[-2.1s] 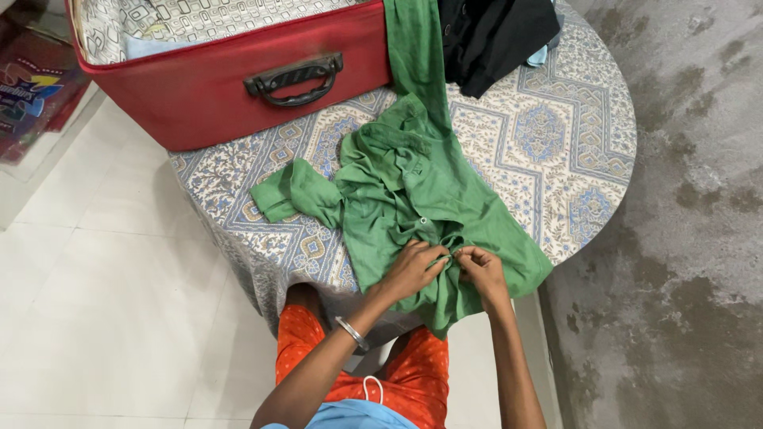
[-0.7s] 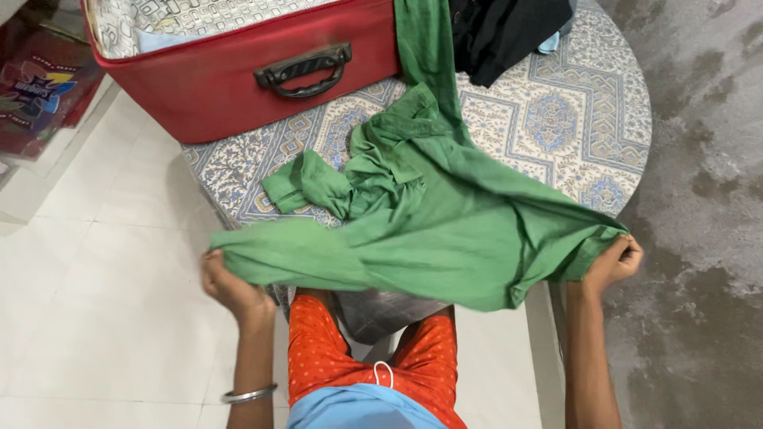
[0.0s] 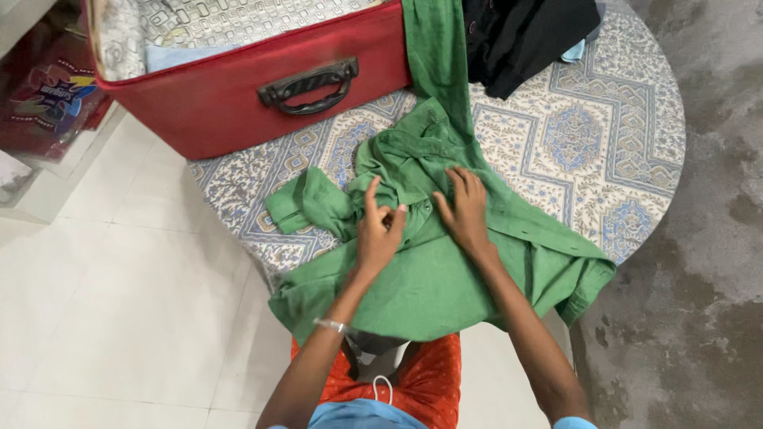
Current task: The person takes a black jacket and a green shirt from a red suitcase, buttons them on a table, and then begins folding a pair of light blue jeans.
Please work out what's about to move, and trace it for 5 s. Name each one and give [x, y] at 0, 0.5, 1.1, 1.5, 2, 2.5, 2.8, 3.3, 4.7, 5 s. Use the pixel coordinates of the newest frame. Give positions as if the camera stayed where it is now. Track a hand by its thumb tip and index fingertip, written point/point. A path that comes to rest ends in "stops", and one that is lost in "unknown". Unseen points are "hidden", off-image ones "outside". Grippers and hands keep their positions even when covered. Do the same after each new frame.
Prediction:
green shirt: [423, 238] [432, 200] [427, 243] [433, 250] [438, 251] [441, 251] [440, 246] [456, 222] [549, 120] [614, 51]
left hand: [402, 209]/[376, 178] [417, 205]/[404, 183] [411, 248]/[396, 239] [407, 280]/[393, 270] [420, 282]/[401, 269] [419, 277]/[401, 267] [419, 274]/[402, 263] [417, 206]/[409, 214] outside outside
right hand: [438, 197]/[452, 173] [428, 199]/[433, 164] [436, 264]/[443, 239] [479, 270]/[500, 237] [488, 279]/[504, 249] [487, 278]/[500, 248] [489, 270]/[499, 248] [558, 151]/[520, 167] [729, 104]/[746, 94] [754, 76]/outside

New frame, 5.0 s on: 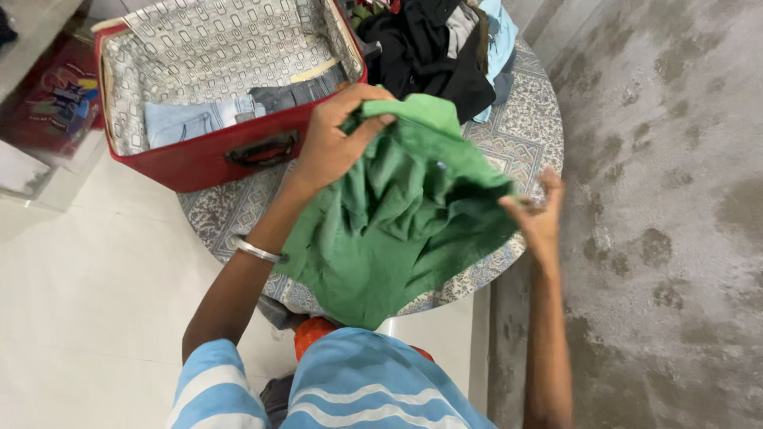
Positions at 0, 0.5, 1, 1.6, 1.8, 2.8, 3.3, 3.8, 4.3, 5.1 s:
green shirt: [393, 209] [374, 230] [391, 238] [399, 214] [441, 156] [453, 200] [429, 216] [427, 241] [423, 237] [404, 209]
left hand: [390, 120]/[388, 107] [394, 150]/[406, 97] [368, 254]/[391, 247] [369, 146]/[387, 140] [354, 45]/[366, 8] [460, 209]/[456, 170] [403, 231]/[404, 221] [395, 311]/[397, 299] [385, 308]/[384, 302] [350, 226]/[371, 203]
right hand: [505, 204]/[548, 171] [445, 220]/[440, 216] [491, 239]/[492, 228] [517, 178]/[501, 185] [592, 141]/[611, 113] [537, 215]/[511, 195] [497, 250]/[502, 227] [453, 309]/[470, 283] [447, 302]/[456, 281] [450, 244]/[454, 232]

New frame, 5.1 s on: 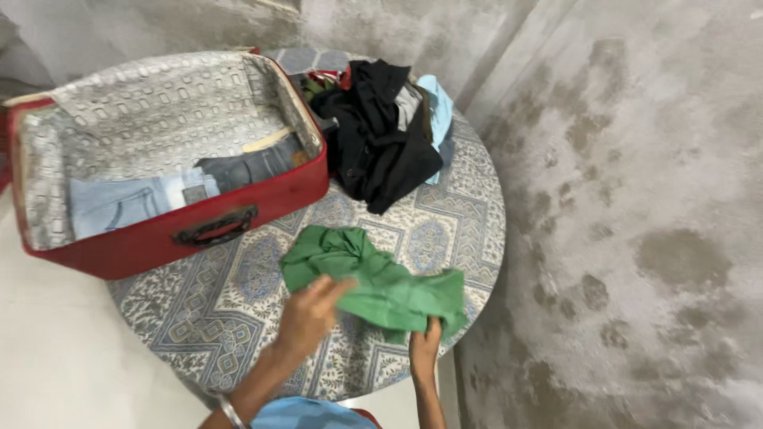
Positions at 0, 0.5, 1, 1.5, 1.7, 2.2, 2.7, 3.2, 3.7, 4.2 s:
green shirt: [376, 286] [333, 268] [264, 255] [307, 272] [319, 267] [342, 268] [348, 278] [383, 276] [371, 248] [402, 248]
left hand: [326, 309]/[348, 286] [238, 307]/[238, 290] [145, 276]/[145, 243] [273, 329]/[284, 276] [331, 319]/[332, 267] [321, 251]/[329, 225] [394, 304]/[402, 266] [379, 290]/[392, 272] [418, 274]/[433, 255] [425, 267]/[395, 228]
right hand: [418, 317]/[420, 304] [401, 248]/[409, 232] [345, 255]/[351, 224] [379, 254]/[386, 232] [388, 263]/[389, 239] [399, 295]/[409, 250] [392, 294]/[393, 263] [431, 317]/[413, 263] [428, 268]/[419, 268] [443, 262]/[424, 258]

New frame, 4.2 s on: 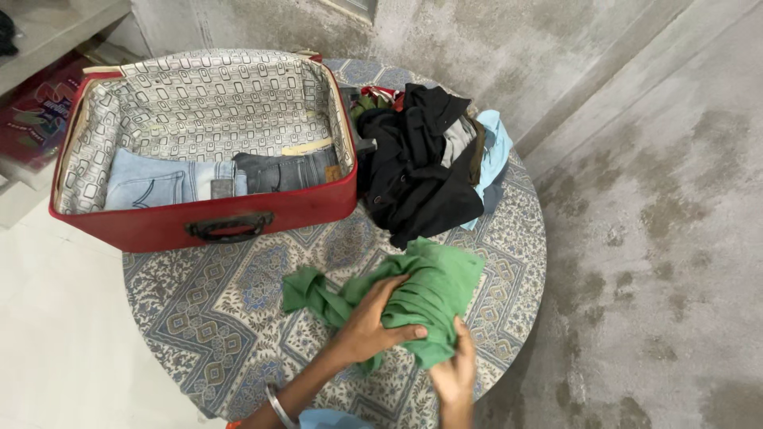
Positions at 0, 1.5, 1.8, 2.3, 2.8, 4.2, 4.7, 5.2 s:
green shirt: [411, 298] [393, 311] [420, 311] [456, 332] [415, 335] [394, 304] [425, 321] [338, 174]
left hand: [425, 336]/[405, 275] [397, 345]/[445, 318] [403, 368]/[422, 277] [385, 369]/[408, 303] [373, 334]/[390, 331] [378, 308]/[376, 290] [390, 321]/[403, 311] [302, 198]/[304, 185]
right hand: [458, 323]/[438, 311] [412, 366]/[415, 331] [408, 347]/[428, 315] [427, 335]/[454, 300] [419, 347]/[451, 315] [410, 339]/[397, 326] [414, 348]/[424, 329] [395, 341]/[394, 327]

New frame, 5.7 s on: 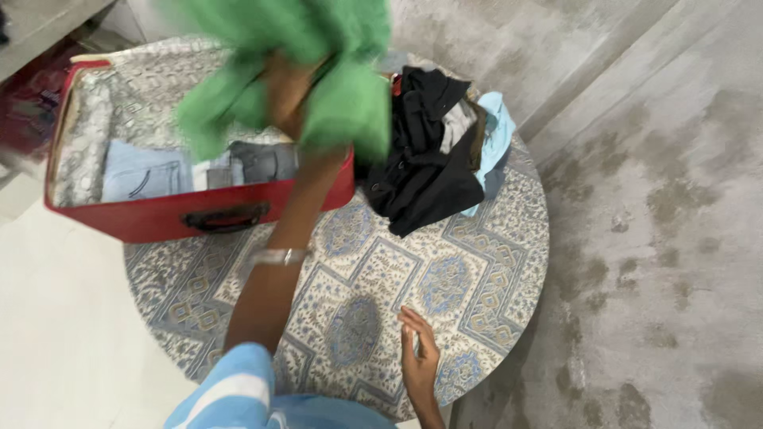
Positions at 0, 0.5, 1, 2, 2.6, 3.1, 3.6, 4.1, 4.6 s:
green shirt: [304, 66] [382, 105] stops
left hand: [363, 72]/[359, 38] [368, 355]/[364, 350] [307, 333]/[311, 337] [307, 323]/[312, 338] [269, 278]/[274, 279] [217, 182]/[226, 175] [197, 191]/[199, 156] [200, 198]/[205, 145] [210, 168]/[213, 164]
right hand: [404, 328]/[399, 317] [397, 334]/[397, 324] [372, 338]/[366, 338] [333, 338]/[326, 340] [290, 333]/[286, 336] [272, 332]/[266, 333] [279, 329]/[273, 333] stops

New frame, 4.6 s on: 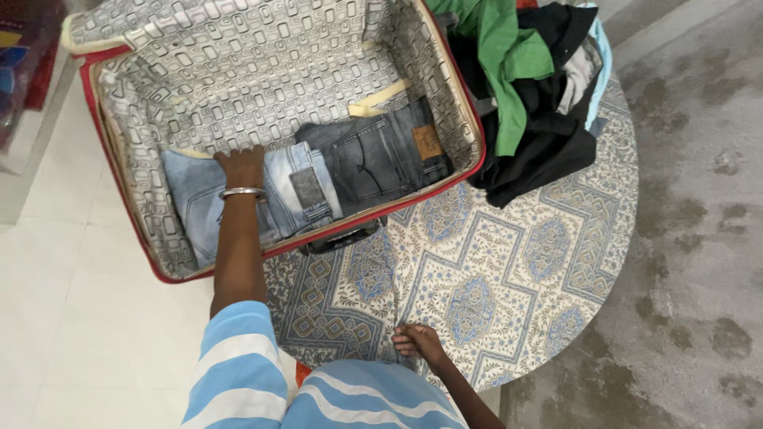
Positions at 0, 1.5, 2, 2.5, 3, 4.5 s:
light blue jeans: [250, 194] [264, 208] [258, 257] [257, 226] [259, 212] [267, 246]
cream folded trousers: hidden [206, 164] [199, 215] [202, 183] [180, 125] [180, 125]
left hand: [258, 157]/[257, 149] [270, 209]/[258, 181] [269, 236]/[264, 217] [269, 211]/[260, 186] [267, 211]/[273, 165] [278, 198]/[263, 167]

